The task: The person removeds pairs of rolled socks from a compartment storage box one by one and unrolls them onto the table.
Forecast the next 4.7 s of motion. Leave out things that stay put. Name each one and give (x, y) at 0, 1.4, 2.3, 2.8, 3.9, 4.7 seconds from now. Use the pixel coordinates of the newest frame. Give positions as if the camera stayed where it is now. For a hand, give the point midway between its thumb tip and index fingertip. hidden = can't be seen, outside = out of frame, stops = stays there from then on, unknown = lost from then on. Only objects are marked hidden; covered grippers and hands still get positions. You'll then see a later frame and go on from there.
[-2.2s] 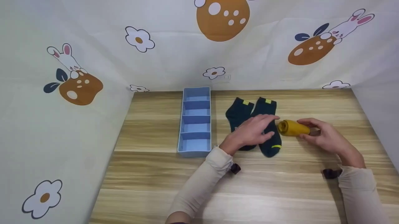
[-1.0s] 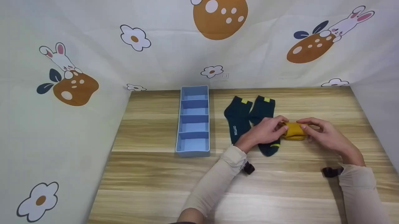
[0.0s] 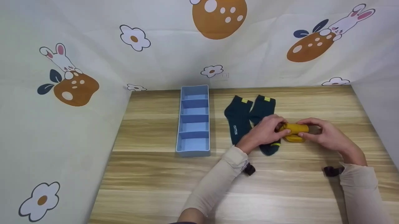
left hand: (287, 129) (287, 129) (290, 127) (290, 126) (288, 120) (287, 118)
right hand: (295, 131) (298, 132) (299, 129) (301, 127) (303, 125) (302, 122)

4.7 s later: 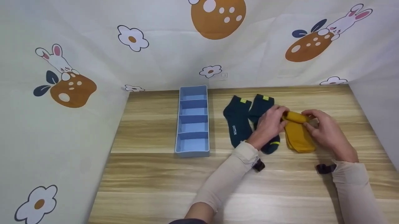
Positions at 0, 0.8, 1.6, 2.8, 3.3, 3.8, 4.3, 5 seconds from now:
left hand: (286, 118) (287, 117) (284, 114) (282, 103) (284, 101) (284, 100) (281, 98) (284, 104)
right hand: (301, 121) (298, 121) (296, 115) (298, 109) (296, 108) (296, 102) (295, 100) (294, 103)

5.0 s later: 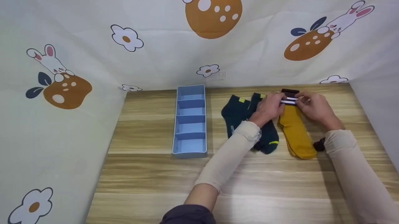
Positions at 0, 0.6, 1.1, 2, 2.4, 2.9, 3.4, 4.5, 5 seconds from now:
yellow sock with striped cuff: (295, 126) (296, 126) (294, 123) (295, 116) (297, 114) (301, 114) (306, 115) (307, 118) (305, 121)
yellow sock with striped cuff: (294, 128) (295, 127) (293, 124) (295, 117) (297, 115) (302, 115) (306, 116) (307, 120) (305, 122)
left hand: (283, 103) (285, 122) (295, 147) (292, 134) (291, 130) (289, 131) (288, 131) (288, 128) (288, 124)
right hand: (293, 102) (293, 108) (290, 112) (299, 111) (304, 113) (310, 114) (318, 119) (314, 131) (308, 134)

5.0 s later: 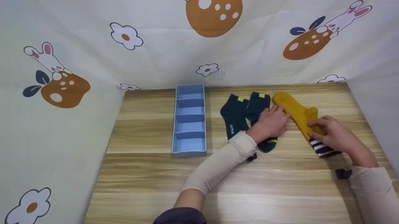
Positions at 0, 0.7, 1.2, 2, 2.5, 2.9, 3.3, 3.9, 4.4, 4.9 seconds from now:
yellow sock with striped cuff: (304, 119) (299, 120) (299, 120) (293, 122) stops
yellow sock with striped cuff: (303, 121) (299, 122) (298, 122) (293, 124) stops
left hand: (287, 123) (288, 119) (286, 117) (281, 122) (285, 140) (289, 157) (284, 153) stops
right hand: (306, 132) (300, 135) (296, 138) (293, 135) (300, 110) (293, 109) (291, 109) (295, 115) (299, 119) (301, 118)

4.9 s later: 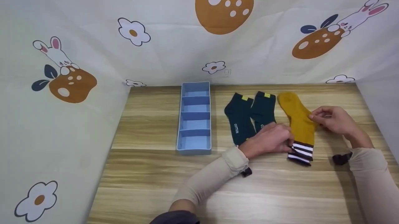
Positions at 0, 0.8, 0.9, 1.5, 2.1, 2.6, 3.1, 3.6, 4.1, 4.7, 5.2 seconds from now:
yellow sock with striped cuff: (302, 123) (312, 122) (313, 122) (312, 122) (318, 123) (326, 124) (327, 127) (322, 127) (323, 128) stops
left hand: (289, 150) (288, 152) (290, 151) (294, 143) (291, 143) (288, 142) (304, 145) (318, 163) (322, 156) (298, 126) (307, 136)
right hand: (307, 119) (320, 119) (322, 120) (320, 121) (326, 123) (333, 124) (319, 112) (307, 109) (302, 108) (314, 108) (315, 104)

